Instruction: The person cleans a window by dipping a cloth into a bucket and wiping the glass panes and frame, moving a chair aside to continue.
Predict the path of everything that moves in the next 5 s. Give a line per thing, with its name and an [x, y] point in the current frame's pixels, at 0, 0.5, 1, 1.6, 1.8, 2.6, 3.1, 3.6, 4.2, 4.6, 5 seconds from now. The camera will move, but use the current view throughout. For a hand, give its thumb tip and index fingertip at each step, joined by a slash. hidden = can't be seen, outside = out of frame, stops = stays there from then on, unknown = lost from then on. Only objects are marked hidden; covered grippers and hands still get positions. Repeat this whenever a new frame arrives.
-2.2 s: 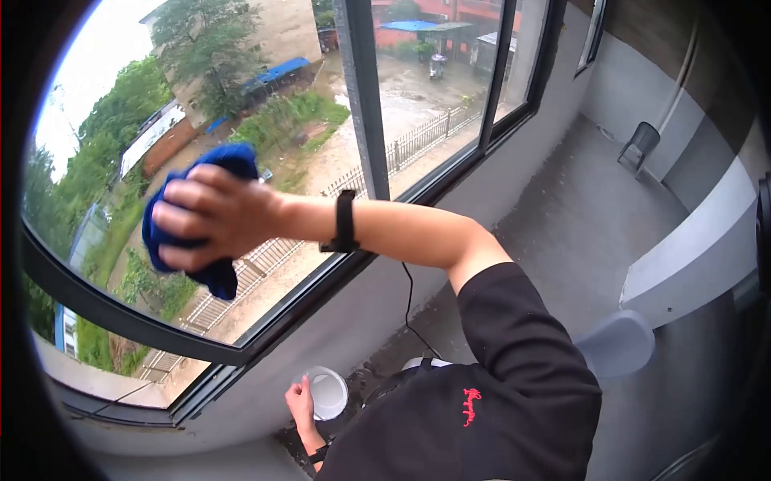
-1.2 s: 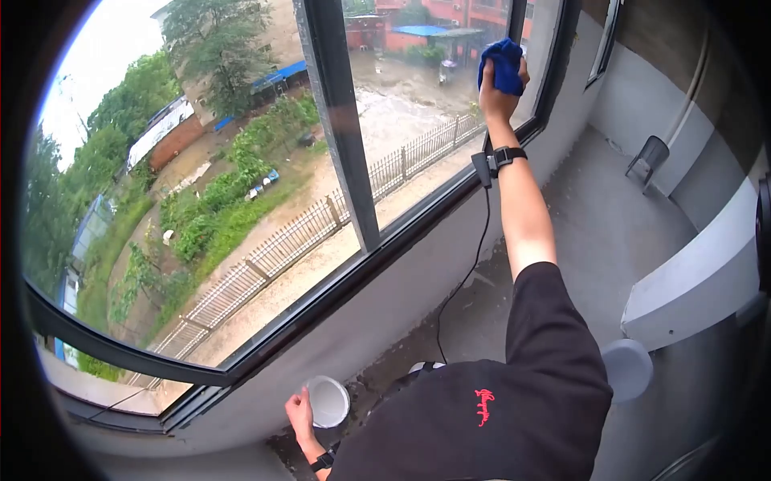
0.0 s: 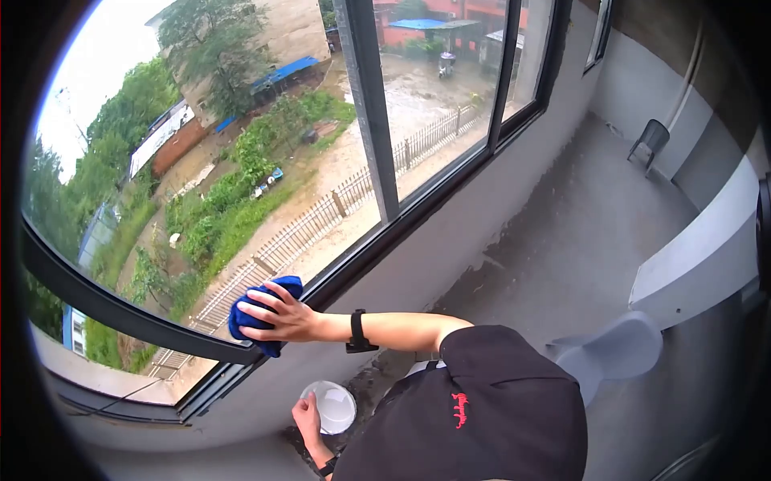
blue cloth: [264, 314] [304, 200] [498, 96] [359, 71] [273, 208] [370, 231] [489, 120] [468, 28] [301, 204] [190, 231] [375, 101]
small white bucket: [329, 408] [327, 397] [337, 386] [328, 393] [324, 395] [331, 413] [342, 389] [342, 397] [324, 400] [326, 411] [321, 405]
left hand: [310, 392]/[313, 410] [307, 384]/[310, 402] [318, 373]/[318, 392] [311, 381]/[311, 399] [310, 385]/[310, 403] [314, 401]/[316, 418] [321, 384]/[325, 402] [322, 387]/[325, 404] [306, 391]/[309, 409] stops
right hand: [261, 327]/[243, 328] [305, 199]/[302, 188] [486, 79]/[495, 75] [322, 89]/[372, 43] [258, 232]/[252, 209] [370, 233]/[365, 227] [478, 109]/[502, 107] [443, 28]/[481, 11] [276, 226]/[293, 187] [177, 247]/[158, 231] [349, 107]/[396, 75]

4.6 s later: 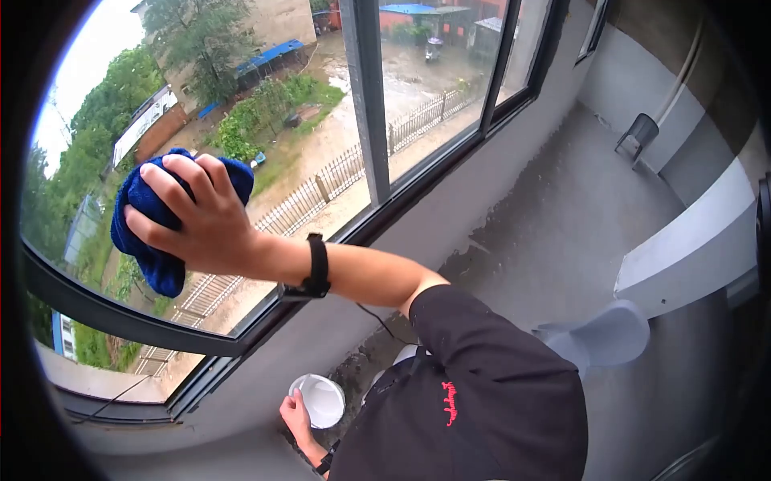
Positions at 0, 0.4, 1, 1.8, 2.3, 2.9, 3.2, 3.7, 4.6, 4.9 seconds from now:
blue cloth: [172, 216] [375, 76] [501, 47] [276, 258] [266, 301] [464, 129] [485, 117] [498, 35] [124, 263] [199, 180]
small white bucket: [318, 402] [312, 395] [333, 383] [321, 397] [315, 410] [321, 373] [327, 369] [328, 373] [312, 397] [313, 390]
left hand: [295, 390]/[298, 408] [293, 385]/[297, 404] [306, 375]/[308, 395] [300, 390]/[304, 408] [295, 396]/[298, 415] [298, 363]/[300, 383] [304, 360]/[306, 379] [304, 361]/[307, 379] [292, 384]/[294, 402] [294, 375]/[294, 393]
right hand: [158, 235]/[137, 217] [347, 81]/[401, 49] [489, 37]/[513, 35] [263, 270]/[278, 243] [266, 308]/[253, 305] [451, 124]/[481, 117] [474, 111]/[498, 107] [488, 8]/[516, 7] [101, 293]/[85, 267] [177, 202]/[164, 182]

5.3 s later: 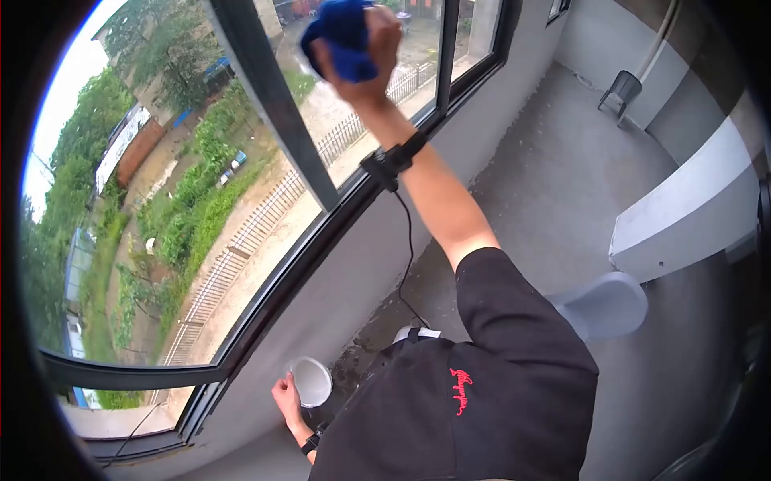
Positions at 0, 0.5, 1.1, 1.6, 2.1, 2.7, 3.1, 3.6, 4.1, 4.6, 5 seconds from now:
blue cloth: [341, 40] [437, 42] [501, 198] [565, 216] [586, 137] [524, 47] [502, 4] outside outside outside outside
small white bucket: [307, 382] [341, 354] [361, 304] [414, 257] [489, 170] [489, 138] [501, 132] [503, 139] [493, 153] [494, 148] [487, 142]
left hand: [288, 371]/[291, 390] [318, 342]/[318, 362] [363, 291]/[350, 307] [420, 240]/[404, 253] [492, 159]/[478, 171] [503, 132]/[492, 142] [503, 122]/[497, 134] [499, 128]/[495, 141] [490, 139]/[484, 152] [489, 134]/[484, 148] [482, 133]/[479, 145]
right hand: [313, 48]/[364, 12] [421, 34]/[455, 30] [504, 177]/[497, 182] [579, 200]/[566, 197] [584, 128]/[584, 122] [518, 51]/[530, 35] [493, 8]/outside outside outside outside outside

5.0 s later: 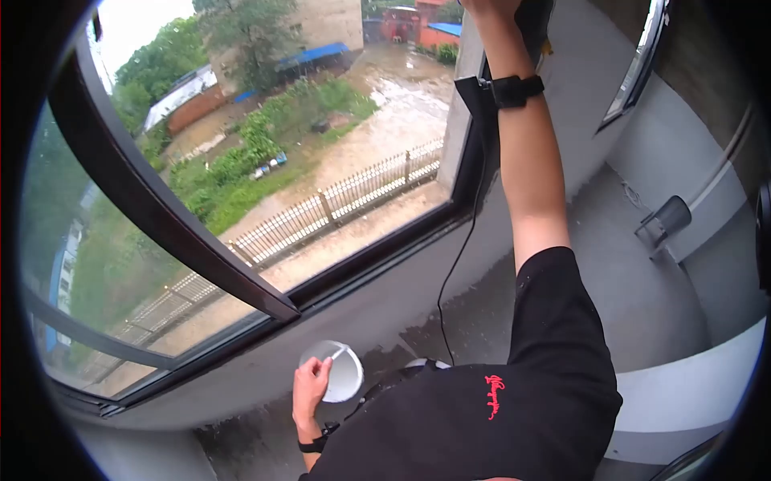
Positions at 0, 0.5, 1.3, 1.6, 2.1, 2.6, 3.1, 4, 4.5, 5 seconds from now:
blue cloth: [369, 45] [449, 131] [309, 254] [304, 261] [422, 37] [187, 211] [290, 280] [163, 110] outside hidden
small white bucket: [333, 372] [323, 376] [319, 391] [318, 393] [299, 400] [302, 402] [312, 405] [306, 402] stops
left hand: [329, 360]/[321, 371] [322, 364]/[312, 377] [316, 382]/[310, 395] [308, 382]/[304, 396] [287, 390]/[288, 406] [286, 393]/[287, 410] [294, 390]/[297, 407] unknown
right hand: outside [428, 127]/[459, 105] [298, 256]/[296, 249] [303, 260]/[286, 261] [388, 22]/[441, 15] [152, 204]/[155, 148] [281, 299]/[263, 282] [147, 144]/[117, 109] outside [247, 46]/outside

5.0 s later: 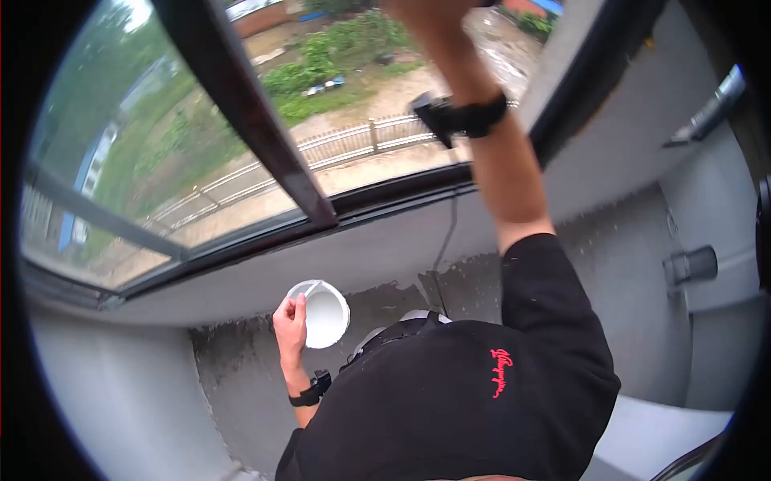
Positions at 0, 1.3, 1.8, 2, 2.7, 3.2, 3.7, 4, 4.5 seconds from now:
blue cloth: hidden [492, 144] [332, 156] [310, 85] [520, 24] [467, 65] [368, 177] [460, 158] [519, 88]
small white bucket: [317, 314] [323, 310] [309, 315] [306, 316] [303, 314] [308, 307] [321, 304] [326, 303] [328, 300]
left hand: [302, 296]/[301, 313] [306, 295]/[303, 314] [297, 300]/[297, 318] [298, 299]/[298, 317] [305, 293]/[303, 309] [306, 285]/[303, 303] [316, 286]/[311, 304] stops
right hand: outside [483, 139]/[508, 130] [321, 160]/[318, 141] [290, 73]/[290, 43] outside [450, 53]/[482, 47] [366, 179]/[343, 183] [458, 154]/[452, 147] [511, 76]/[540, 74]

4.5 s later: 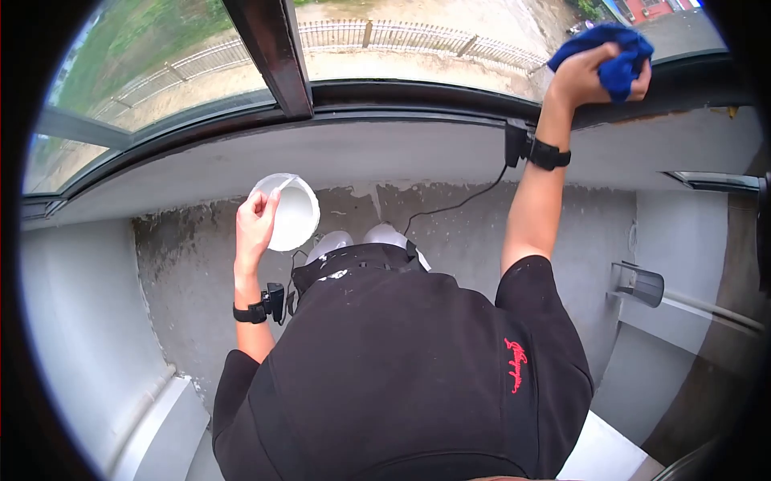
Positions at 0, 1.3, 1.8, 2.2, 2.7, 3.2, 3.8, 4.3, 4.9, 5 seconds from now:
blue cloth: [608, 58] [548, 297] [564, 354] [593, 330] [621, 314] [660, 295] [705, 230] [718, 190] [722, 182] [723, 182]
small white bucket: [283, 212] [426, 232] [557, 244] [594, 236] [626, 219] [651, 220] [651, 207] stops
left hand: [277, 192]/[264, 214] [444, 211]/[421, 218] [573, 232]/[558, 229] [604, 233]/[595, 228] [634, 217]/[627, 213] [657, 212]/[652, 211] [655, 201]/[650, 201] [655, 196]/[649, 198] stops
right hand: [610, 43]/[637, 62] [564, 302]/[561, 288] [572, 366]/[575, 345] [599, 340]/[600, 327] [628, 322]/[628, 311] [667, 296]/[662, 289] [706, 227]/[710, 231] [715, 186]/[722, 191] [720, 178]/[727, 182] [721, 176]/[728, 182]

